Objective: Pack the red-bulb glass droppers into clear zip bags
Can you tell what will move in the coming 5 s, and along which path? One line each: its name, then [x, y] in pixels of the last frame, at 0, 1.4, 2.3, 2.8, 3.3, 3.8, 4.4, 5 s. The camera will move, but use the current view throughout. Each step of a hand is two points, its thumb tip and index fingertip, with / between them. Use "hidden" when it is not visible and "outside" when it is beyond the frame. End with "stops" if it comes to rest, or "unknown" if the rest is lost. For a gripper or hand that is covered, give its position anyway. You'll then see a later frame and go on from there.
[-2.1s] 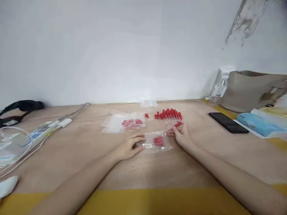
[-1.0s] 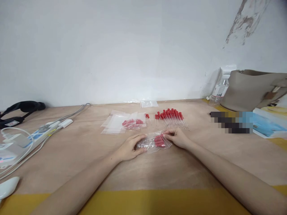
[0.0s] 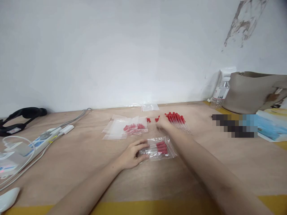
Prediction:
red-bulb glass dropper: hidden [173, 133] [166, 141] [170, 145] [164, 146] [165, 148] [158, 146] [158, 147]
left hand: [148, 156]/[151, 146] [153, 154]/[151, 142] stops

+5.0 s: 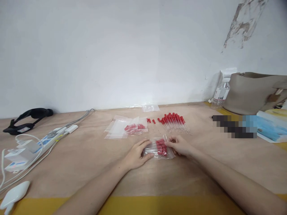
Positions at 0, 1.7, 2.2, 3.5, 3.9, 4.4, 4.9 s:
clear zip bag: [158, 148] hidden [136, 125] stops
clear zip bag: hidden [145, 141] [156, 144] [155, 144] [157, 146] stops
red-bulb glass dropper: [156, 125] hidden [170, 129] [162, 143] [158, 145] stops
left hand: [153, 154]/[153, 142] [143, 132]/[142, 125] [153, 153]/[155, 141] [151, 152]/[155, 139] [151, 154]/[153, 140] [152, 153]/[156, 145] [150, 153]/[155, 146]

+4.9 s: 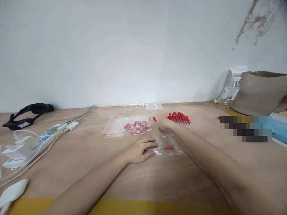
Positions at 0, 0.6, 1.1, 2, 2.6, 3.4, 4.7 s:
red-bulb glass dropper: [157, 124] [180, 133] [172, 142] [164, 146] [164, 146] [164, 147] hidden
red-bulb glass dropper: hidden hidden hidden [151, 122] [178, 129] [171, 141] hidden
left hand: [155, 153]/[160, 146] [155, 152]/[158, 138] [156, 153]/[158, 139] [156, 153]/[160, 144] [156, 154]/[160, 144] [156, 154]/[160, 140] unknown
right hand: [158, 125]/[157, 124] [178, 131]/[184, 126] [175, 143]/[174, 141] [151, 122]/[152, 121] [176, 126]/[178, 116] [175, 143]/[173, 140] [163, 123]/[164, 122]

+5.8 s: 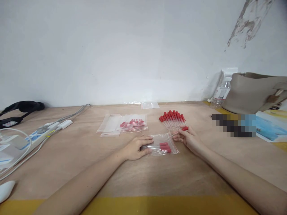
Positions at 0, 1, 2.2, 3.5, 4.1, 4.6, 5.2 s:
clear zip bag: [160, 145] [159, 143] [160, 143] [159, 143] [160, 143] [160, 143] [169, 130]
red-bulb glass dropper: [179, 131] [159, 140] [158, 140] hidden hidden hidden hidden
red-bulb glass dropper: hidden [163, 122] [178, 128] [164, 135] [164, 137] [157, 138] hidden
left hand: [152, 151]/[156, 141] [152, 151]/[156, 137] [152, 151]/[155, 140] [152, 151]/[156, 138] [152, 151]/[156, 138] [152, 151]/[156, 138] [146, 138]/[149, 131]
right hand: [179, 130]/[181, 128] [170, 139]/[168, 136] [177, 124]/[185, 116] [169, 136]/[166, 134] [170, 136]/[166, 135] [169, 132]/[167, 135] [178, 124]/[177, 124]

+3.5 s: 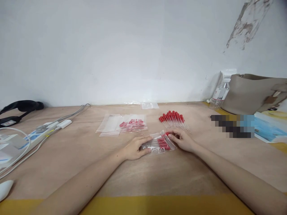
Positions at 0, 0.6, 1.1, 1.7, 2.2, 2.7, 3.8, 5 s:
clear zip bag: [158, 143] [159, 143] [159, 143] [169, 130] [150, 120] [146, 122] stops
clear zip bag: hidden hidden hidden [107, 123] [109, 122] [111, 115] [156, 156] [152, 150]
red-bulb glass dropper: [163, 136] [163, 137] [156, 138] hidden hidden hidden hidden hidden
red-bulb glass dropper: hidden hidden hidden hidden hidden hidden [170, 125] [174, 137]
left hand: [151, 151]/[155, 138] [151, 151]/[155, 138] [151, 151]/[155, 138] [146, 138]/[148, 131] [114, 124]/[108, 122] [111, 117]/[110, 121] [154, 154]/[156, 147] [157, 159]/[155, 147]
right hand: [168, 136]/[165, 134] [169, 136]/[165, 135] [168, 132]/[167, 135] [177, 124]/[176, 124] [154, 118]/[154, 117] [164, 128]/[166, 131] [171, 124]/[173, 121] [174, 132]/[178, 129]

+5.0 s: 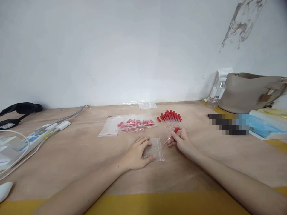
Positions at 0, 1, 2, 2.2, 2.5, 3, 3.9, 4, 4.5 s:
clear zip bag: [149, 149] [152, 144] [153, 143] [153, 142] [155, 143] stops
red-bulb glass dropper: [171, 136] [161, 142] [156, 143] [158, 145] [159, 146] [159, 147] [158, 147] [158, 147] [156, 149]
red-bulb glass dropper: [162, 123] [162, 123] [162, 123] [162, 123] [162, 123] [160, 124] [174, 129] [167, 135] [155, 146]
left hand: [155, 158]/[152, 146] [151, 147]/[153, 138] [150, 151]/[153, 140] [149, 151]/[154, 142] [149, 151]/[155, 144] [149, 155]/[154, 145] [149, 155]/[153, 140] stops
right hand: [171, 131]/[176, 129] [164, 144]/[166, 142] [163, 145]/[165, 142] [164, 146]/[163, 148] [170, 130]/[169, 131] [159, 123]/[158, 122] [173, 127]/[178, 126] [170, 132]/[173, 132] [163, 144]/[161, 147]

